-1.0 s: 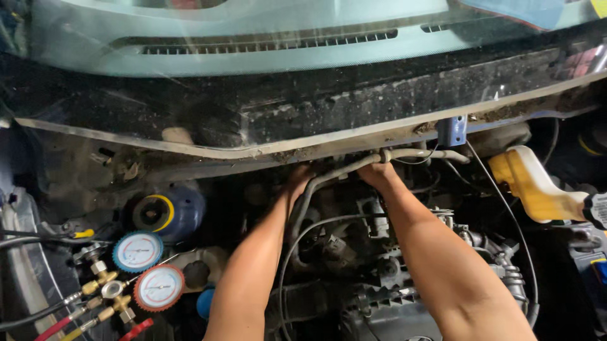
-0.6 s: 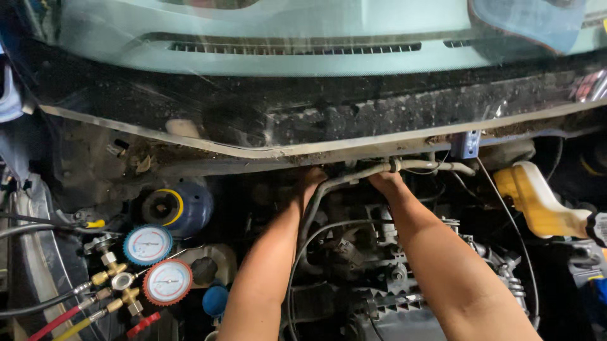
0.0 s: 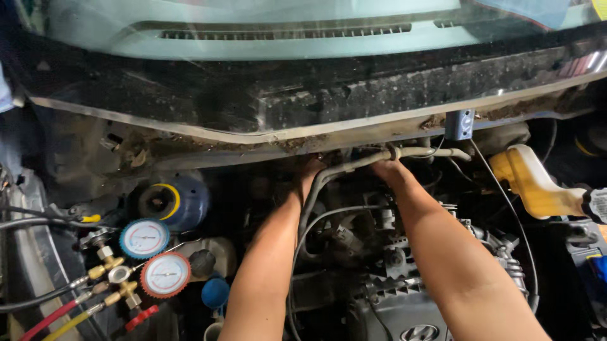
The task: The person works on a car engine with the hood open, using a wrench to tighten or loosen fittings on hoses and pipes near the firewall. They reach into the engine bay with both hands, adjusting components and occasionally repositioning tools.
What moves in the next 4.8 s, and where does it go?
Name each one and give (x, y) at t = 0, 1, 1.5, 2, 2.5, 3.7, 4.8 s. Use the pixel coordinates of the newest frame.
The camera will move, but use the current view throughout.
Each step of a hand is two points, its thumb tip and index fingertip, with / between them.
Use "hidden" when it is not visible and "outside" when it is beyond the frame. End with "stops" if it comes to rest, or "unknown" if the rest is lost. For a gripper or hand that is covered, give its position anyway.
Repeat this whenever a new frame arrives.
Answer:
left hand: (333, 161)/(333, 170) (310, 171)/(310, 173) (295, 254)/(295, 239) outside outside outside outside
right hand: (363, 151)/(361, 148) (360, 173)/(358, 169) outside outside outside outside outside

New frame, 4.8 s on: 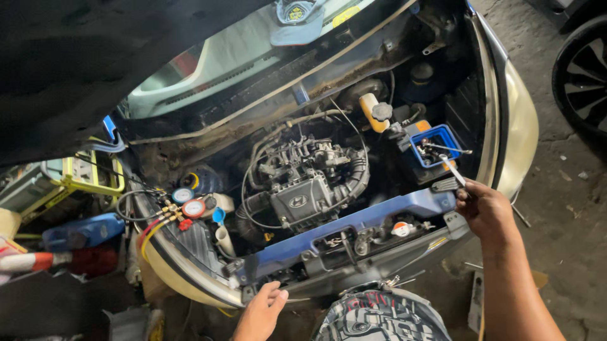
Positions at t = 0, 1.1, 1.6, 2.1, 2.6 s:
flat silver combination wrench: (456, 174) (343, 233) (345, 197) (333, 169) (327, 167)
left hand: (284, 294)/(278, 284) (212, 299)/(212, 290) (215, 260)/(217, 255) (232, 158)/(236, 160) (270, 140)/(275, 135)
right hand: (468, 181)/(457, 177) (345, 250)/(342, 245) (345, 210)/(346, 218) (342, 192)/(341, 196) (340, 196)/(338, 201)

